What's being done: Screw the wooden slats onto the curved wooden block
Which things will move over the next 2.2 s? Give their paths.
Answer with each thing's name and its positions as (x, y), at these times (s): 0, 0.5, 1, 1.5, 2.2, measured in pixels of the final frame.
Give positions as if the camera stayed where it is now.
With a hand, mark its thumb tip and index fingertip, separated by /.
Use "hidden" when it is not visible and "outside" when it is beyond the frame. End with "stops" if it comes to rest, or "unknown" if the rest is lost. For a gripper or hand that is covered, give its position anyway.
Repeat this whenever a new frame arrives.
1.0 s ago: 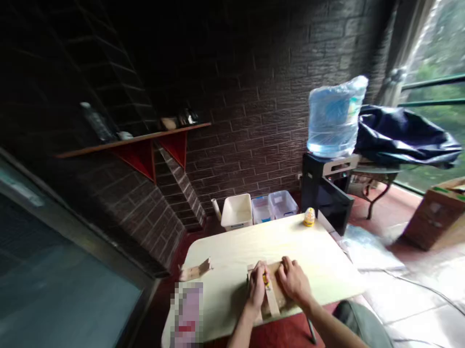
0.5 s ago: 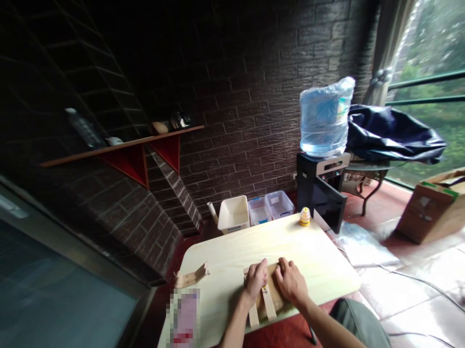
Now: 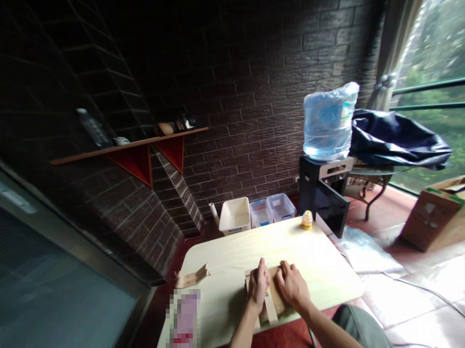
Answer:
curved wooden block with attached slats: (273, 295) (273, 296) (274, 297) (273, 295) (274, 306)

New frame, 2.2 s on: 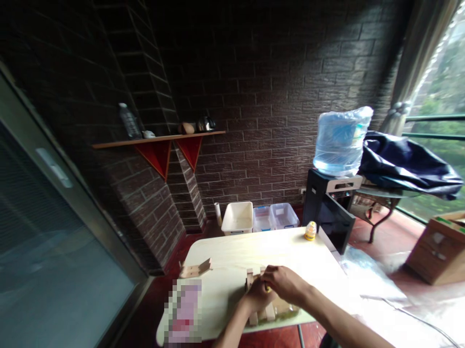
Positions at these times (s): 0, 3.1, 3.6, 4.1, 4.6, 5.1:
left hand: (275, 290)/(275, 289) (254, 319)/(248, 304) (254, 324)/(248, 307) (258, 323)/(251, 306) (261, 321)/(254, 305) (264, 321)/(256, 305)

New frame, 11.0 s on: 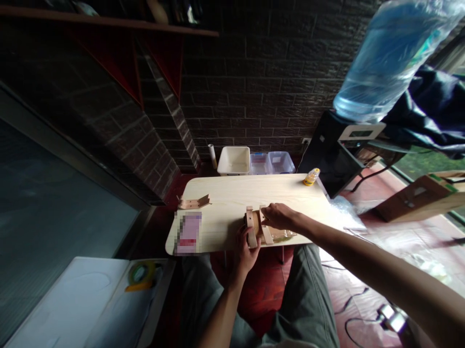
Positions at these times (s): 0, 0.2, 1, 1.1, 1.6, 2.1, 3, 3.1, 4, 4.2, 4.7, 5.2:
yellow and black screwdriver: (265, 220) (267, 216) (266, 216) (267, 217) (267, 216) (264, 201) (263, 202) (262, 201) (272, 191) (293, 194) (294, 206) (295, 205)
curved wooden block with attached slats: (270, 229) (271, 227) (270, 227) (271, 227) (272, 225) (268, 210) (268, 210) (268, 210) (267, 207) (267, 208) (268, 208) (262, 205)
left hand: (258, 238)/(253, 228) (258, 238)/(252, 227) (257, 238)/(252, 227) (258, 239)/(252, 227) (260, 240)/(253, 227) (258, 221)/(251, 210) (258, 222)/(251, 210) (258, 222)/(250, 210) (256, 221)/(249, 209) (256, 220)/(251, 209) (252, 219)/(257, 208) (259, 218)/(255, 206)
right hand: (265, 222)/(267, 214) (268, 221)/(263, 213) (268, 219)/(265, 215) (267, 220)/(266, 215) (268, 220)/(264, 213) (266, 202)/(265, 198) (260, 202)/(262, 197) (258, 201)/(262, 197) (274, 191)/(277, 192) (298, 193)/(295, 195) (301, 211)/(297, 208) (298, 216)/(296, 207)

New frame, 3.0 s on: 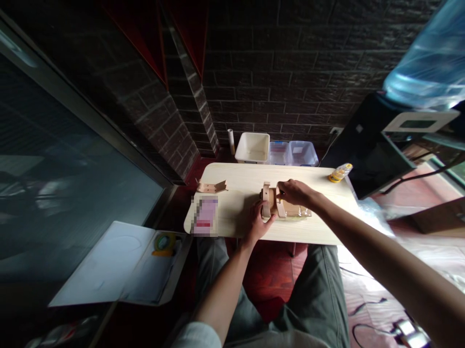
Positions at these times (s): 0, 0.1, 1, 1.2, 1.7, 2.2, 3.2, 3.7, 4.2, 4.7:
yellow and black screwdriver: (280, 195) (279, 195) (292, 186) (316, 191) (314, 204) stops
left hand: (274, 216)/(267, 203) (274, 216)/(267, 203) (272, 216)/(266, 202) (273, 214)/(268, 202) (269, 213)/(275, 203) (275, 212)/(272, 199) (224, 192)/(224, 186) (206, 182)/(196, 176) (206, 181)/(199, 179) (204, 181)/(202, 180)
right hand: (279, 196)/(282, 191) (277, 195)/(281, 191) (297, 186)/(300, 187) (326, 192)/(320, 194) (324, 211)/(318, 207) (319, 216)/(318, 205) (316, 219)/(317, 207) stops

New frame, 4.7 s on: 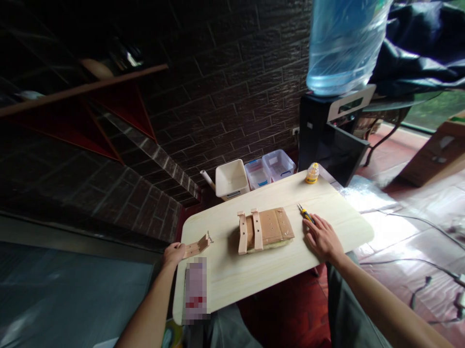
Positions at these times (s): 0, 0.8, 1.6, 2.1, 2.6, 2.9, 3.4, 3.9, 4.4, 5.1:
curved wooden slat: (196, 246) (189, 236) (249, 231) (265, 241) (286, 240) (288, 243) (289, 239) (287, 249) (274, 247) (277, 247)
left hand: (183, 247)/(182, 245) (176, 238)/(175, 237) (245, 216)/(247, 207) (260, 221)/(261, 212) (285, 218)/(284, 211) (271, 221)/(271, 215) (258, 258)/(263, 240) (266, 296)/(267, 274) (262, 295)/(258, 296) (266, 297)/(256, 300)
right hand: (309, 234)/(304, 220) (309, 235)/(305, 221) (311, 234)/(307, 219) (313, 231)/(313, 216) (296, 231)/(288, 227) (292, 232)/(292, 240) (291, 233)/(293, 239) (285, 241)/(289, 248) (268, 244)/(278, 248) (272, 245)/(278, 246)

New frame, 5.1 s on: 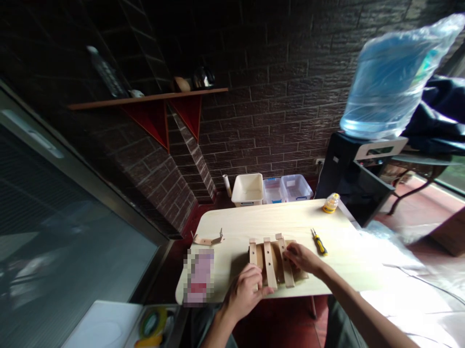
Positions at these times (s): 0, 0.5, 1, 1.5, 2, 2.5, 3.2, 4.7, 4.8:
right hand: (284, 253)/(289, 257) (288, 250)/(292, 256) (281, 254)/(283, 257) (285, 258)/(284, 255) (286, 260)/(284, 249) (282, 252)/(280, 241) (285, 253)/(281, 244) (288, 256)/(281, 245) (293, 252)/(286, 245)

